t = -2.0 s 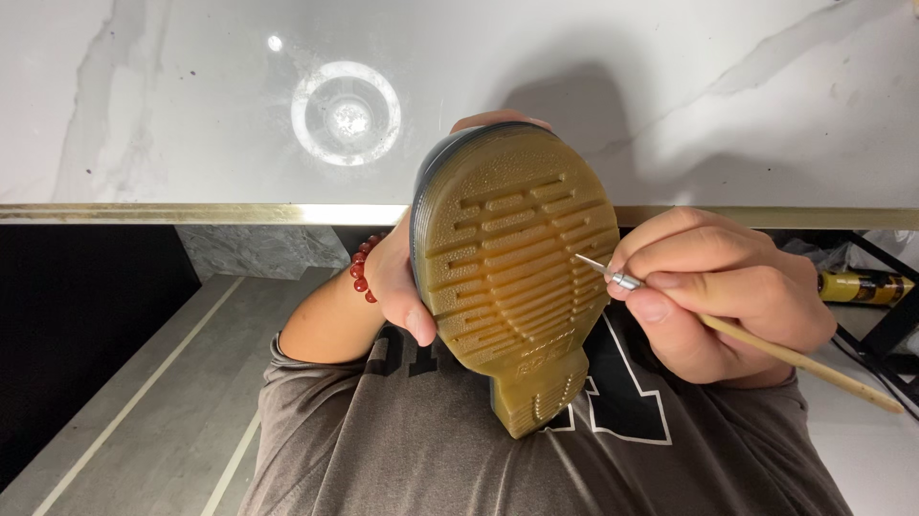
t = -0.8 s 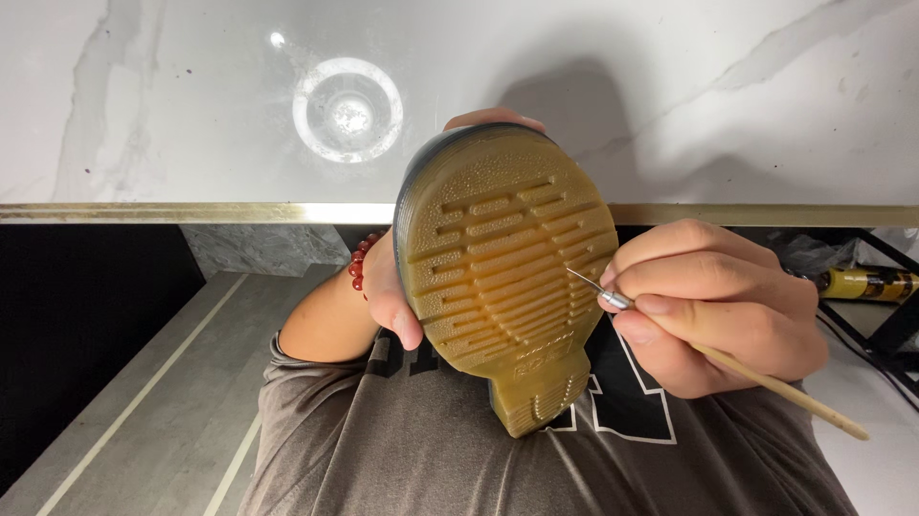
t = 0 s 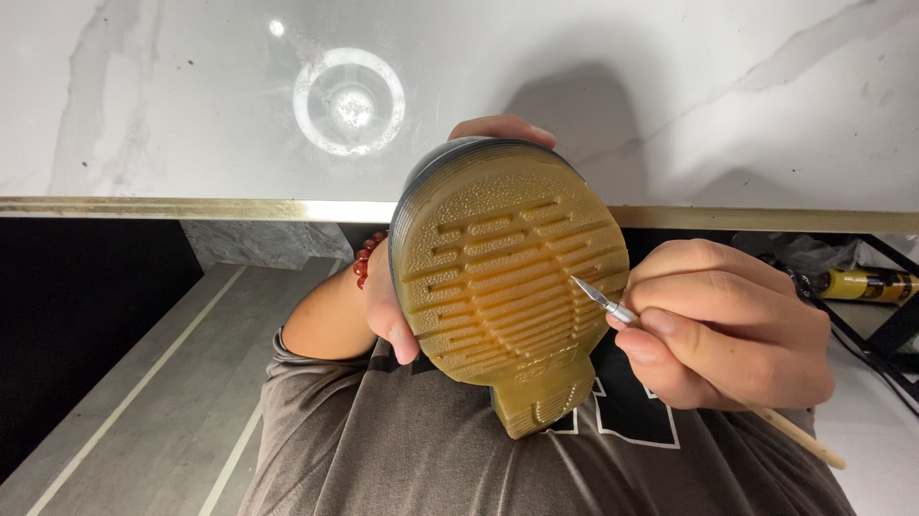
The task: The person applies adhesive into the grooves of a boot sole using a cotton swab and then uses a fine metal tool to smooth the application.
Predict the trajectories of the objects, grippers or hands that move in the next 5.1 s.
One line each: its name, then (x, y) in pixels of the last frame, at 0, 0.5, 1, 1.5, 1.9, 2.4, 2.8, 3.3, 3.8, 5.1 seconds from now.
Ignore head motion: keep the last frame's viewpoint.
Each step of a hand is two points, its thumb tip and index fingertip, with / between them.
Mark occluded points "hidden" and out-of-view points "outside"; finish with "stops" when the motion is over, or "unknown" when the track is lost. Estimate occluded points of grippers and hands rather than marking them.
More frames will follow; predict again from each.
craft knife with wooden handle: (696, 365) (687, 364) (683, 369) (688, 368) (686, 368) (677, 365) (672, 370) (680, 369) (688, 376) (730, 374)
right hand: (620, 328)/(662, 323) (612, 331)/(651, 323) (605, 336)/(646, 329) (611, 335)/(654, 328) (602, 328)/(650, 321) (598, 328)/(643, 318) (591, 327)/(634, 325) (603, 331)/(646, 324) (598, 324)/(649, 318) (618, 322)/(654, 311)

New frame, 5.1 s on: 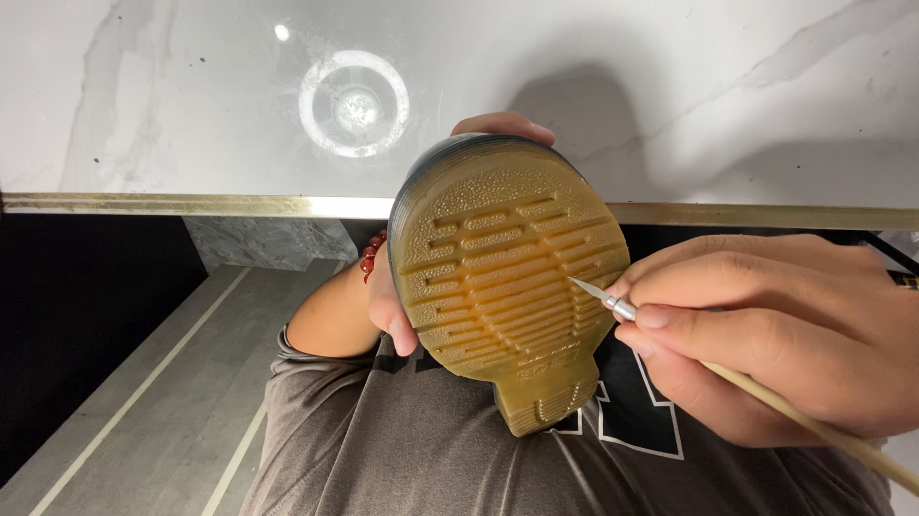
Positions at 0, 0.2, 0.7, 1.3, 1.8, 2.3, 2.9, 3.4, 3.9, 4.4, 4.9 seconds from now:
craft knife with wooden handle: (732, 376) (741, 348) (743, 358) (738, 356) (741, 359) (753, 340) (730, 328) (702, 337) (690, 350) (854, 277) (701, 355)
left hand: (407, 339)/(535, 134) (406, 340)/(537, 133) (423, 379)/(538, 143) (428, 377)/(537, 145) (423, 371)/(529, 144) (405, 366)/(524, 141) (417, 365)/(519, 128) (426, 372)/(527, 135) (437, 368)/(535, 138) (412, 332)/(519, 201) (409, 324)/(496, 226)
right hand: (620, 322)/(655, 312) (628, 323)/(663, 306) (636, 340)/(666, 326) (635, 332)/(666, 317) (631, 321)/(666, 315) (651, 303)/(683, 300) (603, 290)/(658, 287) (578, 284)/(643, 308) (563, 282)/(622, 300) (786, 214)/(816, 208) (662, 355)/(662, 307)

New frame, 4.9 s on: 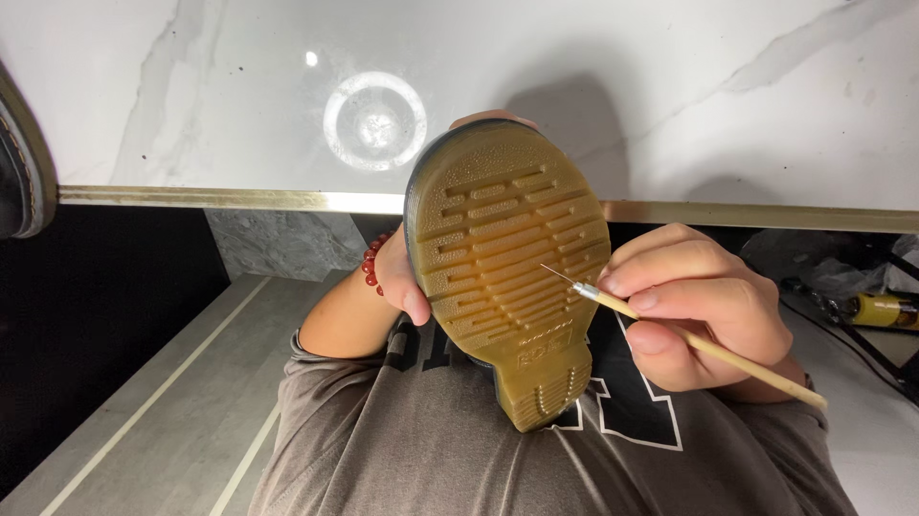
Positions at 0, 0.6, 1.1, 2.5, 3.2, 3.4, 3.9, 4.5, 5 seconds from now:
craft knife with wooden handle: (681, 334) (698, 341) (682, 352) (652, 366) (620, 373) (604, 369) (611, 348) (556, 334) (721, 273)
left hand: (415, 316)/(497, 226) (407, 314)/(490, 245) (409, 316)/(485, 246) (417, 315)/(501, 217) (426, 305)/(505, 183) (431, 302)/(510, 189) (432, 308)/(512, 172) (446, 306)/(514, 145) (441, 311)/(512, 151)
right hand: (645, 333)/(646, 293) (643, 316)/(667, 302) (656, 329)/(686, 311) (598, 370)/(618, 332) (558, 368)/(587, 340) (546, 367)/(577, 341) (532, 332)/(557, 318) (494, 281)/(513, 305) (607, 246)/(659, 267)

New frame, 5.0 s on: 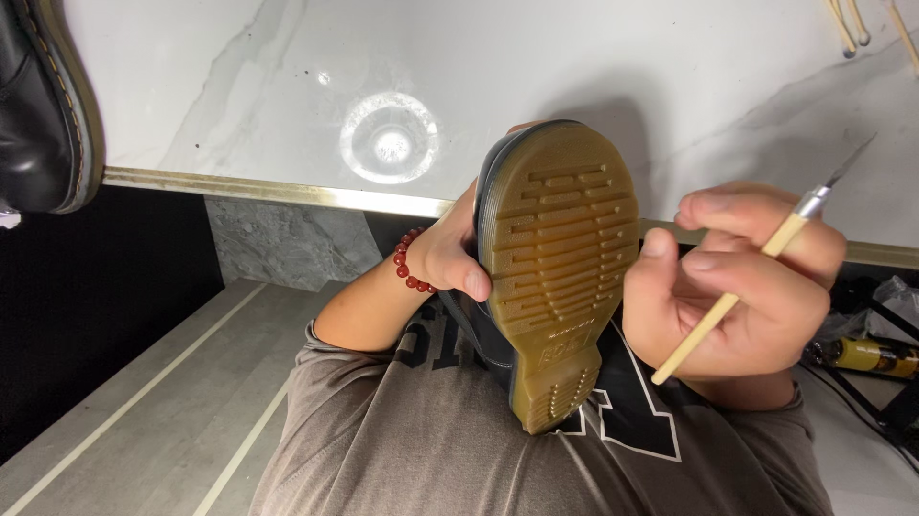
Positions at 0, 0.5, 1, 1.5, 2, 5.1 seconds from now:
black boot with amber sole: (553, 272) (546, 274) (549, 271) (544, 272) (506, 266) (517, 268)
craft knife with wooden handle: (761, 261) (594, 301) (674, 299) (740, 293) (786, 55) (775, 27)
left hand: (483, 292)/(555, 153) (485, 285)/(552, 157) (474, 291)/(554, 171) (457, 272)/(550, 184) (395, 213)/(499, 133) (425, 203)/(522, 153)
right hand: (653, 236)/(704, 254) (539, 273)/(566, 283) (701, 299)/(638, 256) (770, 291)/(714, 255) (825, 74)/(817, 54) unknown

